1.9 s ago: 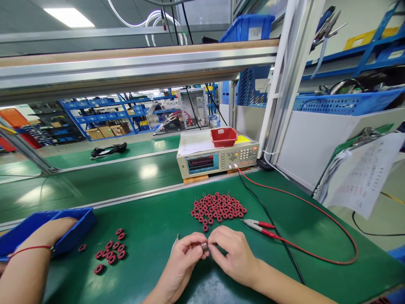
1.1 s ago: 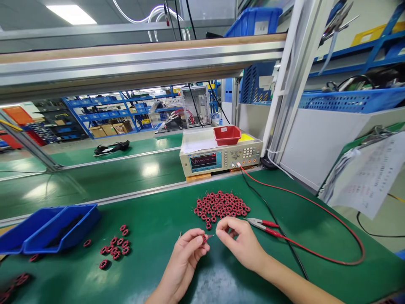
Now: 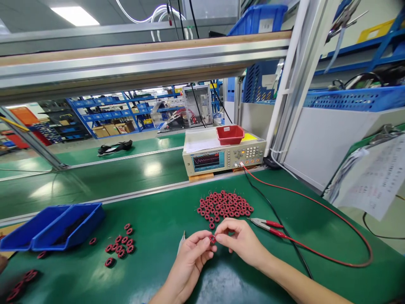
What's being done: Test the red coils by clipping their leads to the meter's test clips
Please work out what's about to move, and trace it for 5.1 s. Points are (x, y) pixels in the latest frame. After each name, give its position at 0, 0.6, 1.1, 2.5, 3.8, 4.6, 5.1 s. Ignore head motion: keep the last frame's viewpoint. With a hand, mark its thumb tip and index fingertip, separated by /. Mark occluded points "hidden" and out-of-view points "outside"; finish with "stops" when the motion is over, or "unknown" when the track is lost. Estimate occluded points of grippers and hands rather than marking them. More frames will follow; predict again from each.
left hand: (213, 239)/(210, 234) (213, 237)/(210, 233) (211, 237)/(207, 231) (213, 239)/(210, 234) (214, 244)/(212, 239) (213, 249)/(215, 246) (213, 250)/(217, 249)
right hand: (215, 237)/(215, 239) (216, 233)/(218, 238) (219, 230)/(221, 236) (224, 222)/(224, 226) (224, 235)/(217, 238) (222, 238)/(215, 242) (221, 239)/(216, 244)

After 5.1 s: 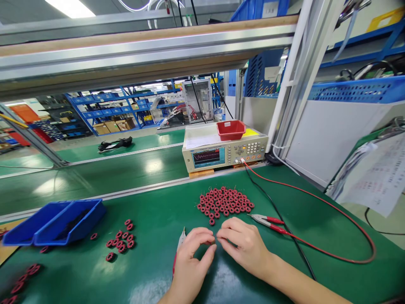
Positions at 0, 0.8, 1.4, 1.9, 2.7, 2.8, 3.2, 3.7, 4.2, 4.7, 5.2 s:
left hand: (213, 245)/(216, 245) (212, 244)/(215, 244) (212, 244)/(215, 244) (212, 245)/(215, 245) (211, 244)/(214, 242) (212, 243)/(214, 241) (212, 238)/(208, 233) (216, 242)/(211, 235) (213, 238)/(210, 232) (217, 241)/(213, 236) (211, 234)/(209, 228)
right hand: (221, 235)/(216, 240) (226, 231)/(221, 237) (225, 230)/(221, 237) (226, 230)/(220, 234) (228, 235)/(222, 242) (228, 236)/(223, 243) (228, 233)/(220, 234) (220, 235)/(218, 242) (224, 230)/(223, 239) (222, 230)/(223, 239) (222, 227)/(220, 226)

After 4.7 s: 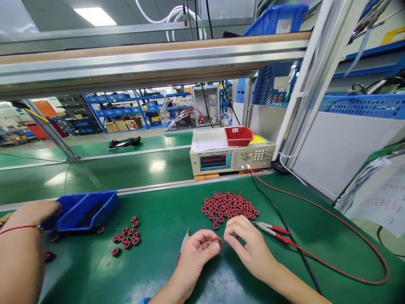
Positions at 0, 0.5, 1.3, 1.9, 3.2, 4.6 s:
red toroidal coil: (218, 242) (216, 239) (228, 248) stops
test clip with red cable: (272, 230) (272, 230) (272, 230) (273, 231) (277, 231) (255, 256)
test clip with black cable: (184, 242) (184, 242) (184, 242) (188, 253) (221, 257) (221, 258)
left hand: (222, 245)/(218, 239) (216, 237)/(214, 231) (192, 233)/(186, 236) (192, 259)/(187, 264) (223, 270)/(222, 249) (223, 269)/(223, 253)
right hand: (228, 234)/(228, 243) (228, 231)/(225, 230) (236, 256)/(227, 242) (271, 235)/(270, 225) (275, 234)/(275, 229) (251, 257)/(247, 251)

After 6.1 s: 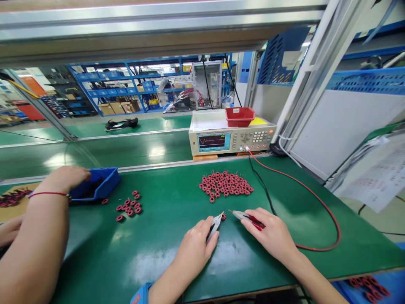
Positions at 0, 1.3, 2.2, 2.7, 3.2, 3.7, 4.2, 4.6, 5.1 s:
red toroidal coil: (223, 217) (223, 217) (223, 216) (169, 212) (141, 205) stops
test clip with red cable: (247, 219) (240, 212) (240, 219) (238, 221) (240, 216) (238, 210) (227, 204) (226, 207) (226, 208)
test clip with black cable: (214, 226) (214, 226) (214, 227) (160, 223) (190, 220) (198, 213) stops
left hand: (215, 232)/(216, 220) (215, 233)/(217, 222) (215, 233)/(217, 223) (166, 227)/(166, 220) (193, 225)/(193, 227) (203, 217)/(205, 220) (201, 218)/(202, 221) (201, 220)/(202, 217) (203, 219)/(204, 213)
right hand: (244, 219)/(242, 216) (237, 213)/(236, 209) (237, 221)/(237, 219) (237, 223)/(236, 222) (238, 217)/(239, 217) (235, 210)/(236, 210) (224, 205)/(225, 203) (224, 209)/(224, 207) (224, 210)/(224, 207)

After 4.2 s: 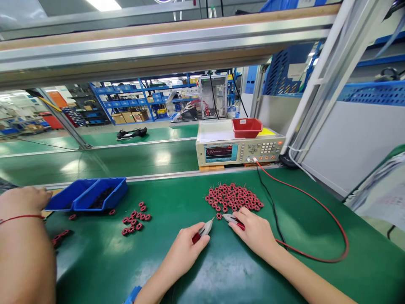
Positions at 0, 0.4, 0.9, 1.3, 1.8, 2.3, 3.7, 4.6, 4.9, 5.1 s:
red toroidal coil: (219, 216) (217, 220) (216, 221) (217, 225) stops
left hand: (208, 236)/(209, 238) (208, 238)/(209, 234) (210, 237)/(211, 230) (210, 238)/(213, 236) (210, 240)/(212, 240) stops
right hand: (232, 222)/(233, 218) (232, 226)/(232, 223) (232, 227)/(232, 223) (236, 222)/(235, 222) (236, 226)/(235, 228) (234, 224)/(233, 226) (234, 225)/(231, 222) (234, 227)/(231, 225) (236, 225)/(233, 222) (236, 225)/(233, 222)

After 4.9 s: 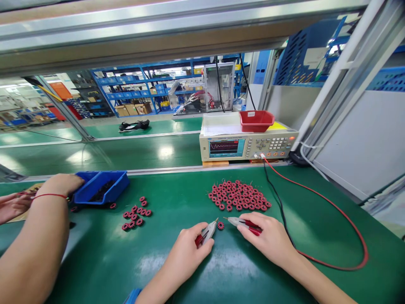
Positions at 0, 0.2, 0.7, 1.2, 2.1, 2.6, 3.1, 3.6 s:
red toroidal coil: (221, 226) (221, 226) (221, 226) (220, 225) (221, 225) (221, 225) (220, 225) (211, 224)
test clip with red cable: (243, 224) (243, 224) (242, 223) (241, 224) (242, 219) (238, 233) stops
test clip with black cable: (208, 232) (208, 232) (207, 233) (207, 233) (207, 233) (207, 233) (206, 233) (197, 232)
left hand: (211, 240)/(214, 238) (212, 240)/(214, 238) (212, 239)/(214, 236) (211, 239)/(214, 239) (211, 238)/(214, 235) (211, 238)/(214, 233) (211, 238)/(212, 228) (201, 237)/(204, 233)
right hand: (241, 225)/(238, 222) (241, 225)/(238, 222) (239, 225)/(236, 222) (237, 226)/(235, 223) (240, 222)/(237, 218) (236, 233)/(234, 233) stops

